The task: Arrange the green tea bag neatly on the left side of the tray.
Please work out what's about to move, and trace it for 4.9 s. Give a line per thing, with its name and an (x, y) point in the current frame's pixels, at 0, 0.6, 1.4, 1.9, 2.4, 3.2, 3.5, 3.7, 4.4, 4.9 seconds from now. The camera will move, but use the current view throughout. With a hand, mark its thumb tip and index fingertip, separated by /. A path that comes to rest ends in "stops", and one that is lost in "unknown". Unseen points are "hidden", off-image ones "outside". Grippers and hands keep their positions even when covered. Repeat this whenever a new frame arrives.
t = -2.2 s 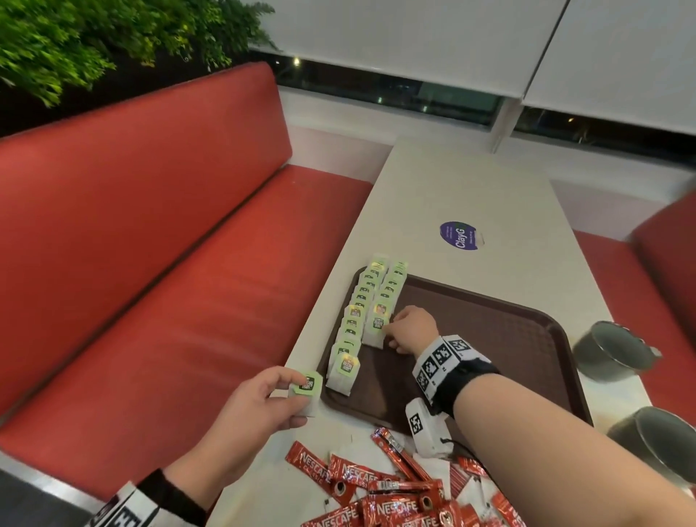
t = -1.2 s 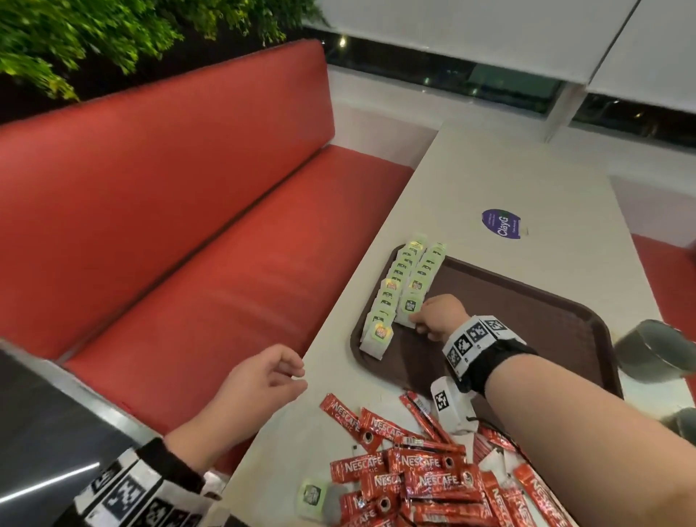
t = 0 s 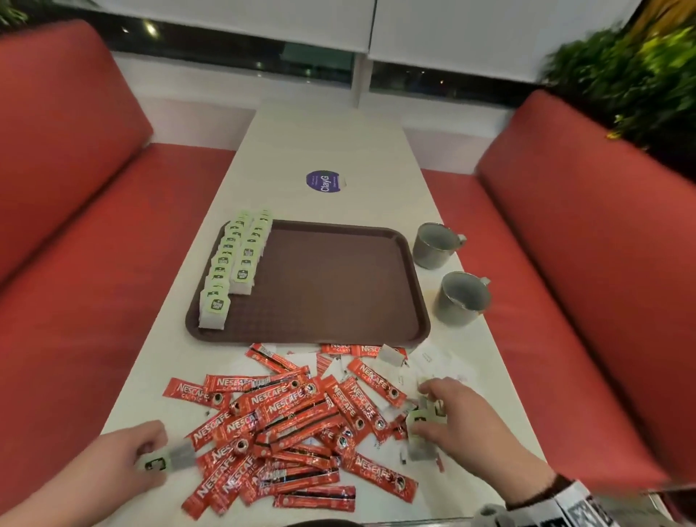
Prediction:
green tea bag: (163, 461) (135, 437) (247, 282) (244, 284) (240, 283) hidden hidden hidden hidden hidden
green tea bag: (422, 432) (427, 440) (341, 351) (349, 354) (273, 279) (240, 299) stops
left hand: (156, 487)/(158, 461) (123, 468)/(114, 456) (245, 279)/(245, 269) (233, 278)/(246, 274) (230, 311)/(219, 296) (191, 319)/(176, 313) (199, 325)/(187, 317) (256, 338)/(248, 329) (451, 413)/(454, 370) (444, 395)/(450, 382)
right hand: (407, 423)/(410, 386) (421, 428)/(428, 427) (344, 358)/(350, 354) (349, 368)/(354, 360) (273, 279)/(273, 278) (235, 287)/(244, 270) (292, 273)/(302, 269) (415, 337)/(420, 328) (447, 425)/(460, 405) (471, 402)/(479, 405)

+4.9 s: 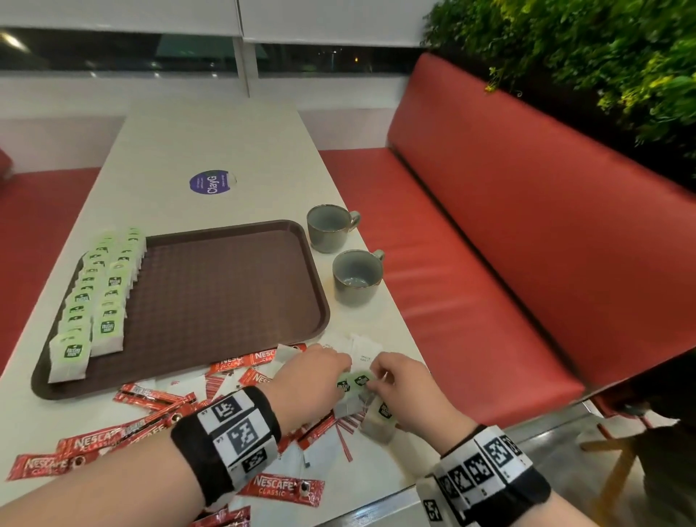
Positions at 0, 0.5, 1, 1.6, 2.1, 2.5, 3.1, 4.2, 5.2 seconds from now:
green tea bag: (362, 386) (387, 346) (146, 332) (103, 345) (83, 345) (64, 344) (64, 344) hidden hidden
pair of green tea bags: (345, 392) (302, 354) (64, 397) outside outside (7, 398) (49, 368) (97, 359) (88, 358)
left hand: (341, 382)/(349, 366) (305, 349)/(298, 353) (69, 400)/(65, 386) outside outside (12, 392)/outside (41, 361)/(35, 338) (54, 373)/(77, 351) (63, 364)/(72, 343)
right hand: (369, 381)/(375, 382) (388, 347)/(396, 352) (148, 334)/(161, 333) (108, 349)/(103, 337) outside (76, 355)/(79, 358) (81, 354)/(93, 353) (98, 370)/(111, 350) (92, 352)/(97, 335)

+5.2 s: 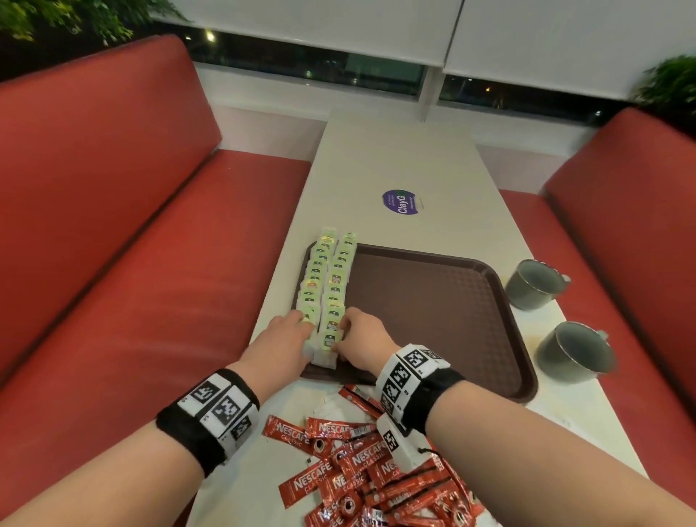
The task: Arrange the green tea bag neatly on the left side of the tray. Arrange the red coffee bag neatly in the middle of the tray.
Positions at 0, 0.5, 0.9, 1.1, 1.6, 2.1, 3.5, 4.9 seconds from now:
green tea bag: hidden (576, 470) (585, 475) (577, 471) (578, 448) (340, 329) (312, 345) (313, 342)
green tea bag: hidden outside outside outside outside (544, 430) (331, 352) (334, 350)
green tea bag: hidden (528, 423) hidden hidden hidden hidden hidden (497, 412)
left hand: (309, 346)/(311, 328) (377, 362)/(380, 333) (569, 462)/(564, 433) (575, 477)/(550, 451) (561, 443)/(575, 436) (325, 322)/(339, 325) (299, 353)/(308, 327) (311, 418)/(317, 403)
right hand: (331, 344)/(338, 331) (609, 409)/(614, 402) outside/(635, 500) outside/(615, 514) outside (527, 434)/(537, 438) (332, 363)/(335, 341) (494, 428)/(503, 402)

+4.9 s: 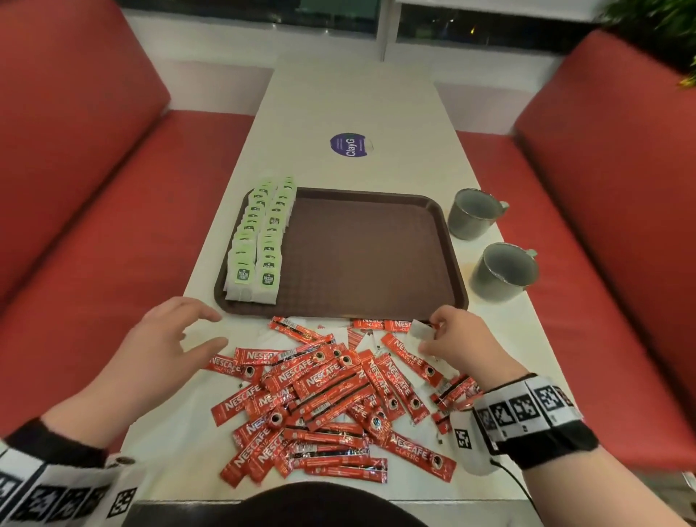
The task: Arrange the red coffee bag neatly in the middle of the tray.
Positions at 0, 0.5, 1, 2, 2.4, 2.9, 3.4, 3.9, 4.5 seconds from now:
green tea bag: (423, 330) (422, 333) (464, 308) (209, 280) (241, 281) stops
bunch of red coffee sachets: hidden hidden hidden hidden hidden hidden (456, 407) (420, 392) (400, 310)
left hand: (225, 343)/(224, 326) (257, 312)/(254, 297) (452, 286)/(451, 309) (216, 289)/(217, 276) (239, 285)/(244, 273) (249, 297)/(247, 279) (354, 342)/(366, 323) (412, 372)/(418, 375) (407, 303)/(405, 299)
right hand: (417, 343)/(429, 321) (417, 330)/(435, 339) (480, 322)/(487, 322) (393, 430)/(390, 424) (369, 412)/(372, 412) (409, 425)/(403, 423) (493, 430)/(456, 365) (472, 411)/(458, 397) (472, 378)/(472, 383)

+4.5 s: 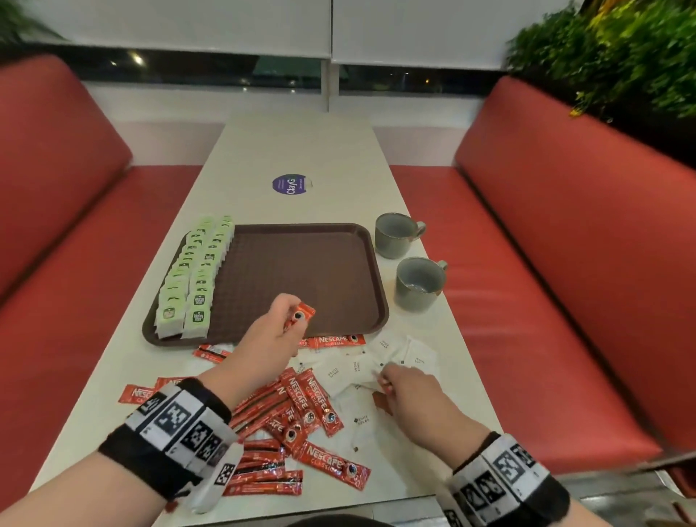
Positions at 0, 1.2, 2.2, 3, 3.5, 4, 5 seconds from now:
bunch of red coffee sachets: (297, 321) (165, 342) (196, 332) (131, 363) (111, 377) (129, 373) (179, 348)
red Nescafe coffee sachet: (296, 343) (296, 343) (296, 343) hidden hidden (287, 345) (224, 349)
red Nescafe coffee sachet: (336, 341) (320, 342) (340, 355) (163, 373) (144, 382) (162, 379) (207, 350)
left hand: (309, 315)/(307, 312) (191, 324)/(192, 330) (230, 337)/(222, 344) (175, 357)/(163, 382) (156, 369)/(144, 393) (172, 360)/(170, 379) (215, 348)/(208, 353)
right hand: (382, 381)/(382, 386) (321, 340)/(314, 331) (333, 353)/(330, 354) (293, 350)/(281, 349) (286, 355)/(288, 349) (308, 356)/(311, 355) (225, 331)/(228, 339)

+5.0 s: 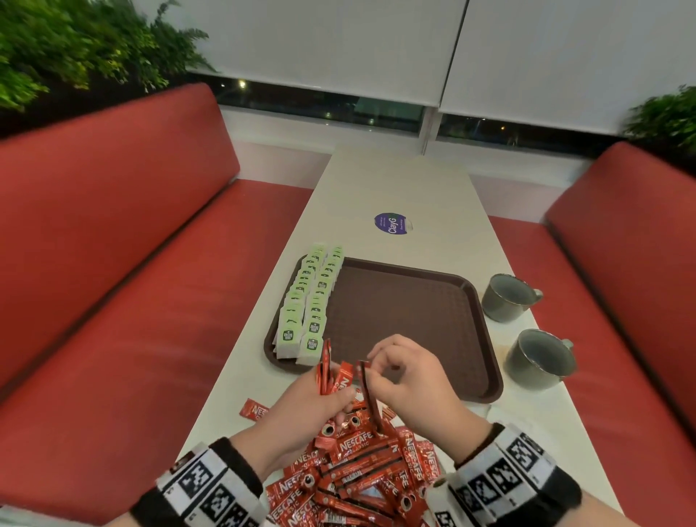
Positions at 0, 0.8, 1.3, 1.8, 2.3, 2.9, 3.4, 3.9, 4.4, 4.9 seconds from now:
bunch of red coffee sachets: (329, 386) (266, 336) (279, 318) (252, 337) (249, 339) (267, 313) (274, 306) (257, 319) (260, 327) (274, 319)
red Nescafe coffee sachet: (369, 397) (301, 324) (329, 307) (363, 268) (360, 265) (353, 254) stops
red Nescafe coffee sachet: (340, 389) (306, 341) (289, 317) (258, 340) (256, 341) (278, 310) (298, 295) (363, 268) (360, 266) (356, 272)
left hand: (356, 391)/(352, 397) (302, 328)/(297, 334) (305, 309)/(306, 317) (266, 328)/(269, 335) (265, 328)/(266, 334) (281, 299)/(284, 297) (293, 287)/(302, 287) (272, 294)/(272, 304) (274, 307)/(279, 312) (285, 305)/(288, 300)
right hand: (367, 376)/(376, 387) (320, 354)/(320, 357) (354, 311)/(354, 313) (379, 271)/(381, 272) (380, 266)/(385, 271) (326, 275)/(331, 280) (314, 307)/(317, 307) (380, 267)/(379, 267) (373, 264)/(379, 263) (372, 266)/(373, 266)

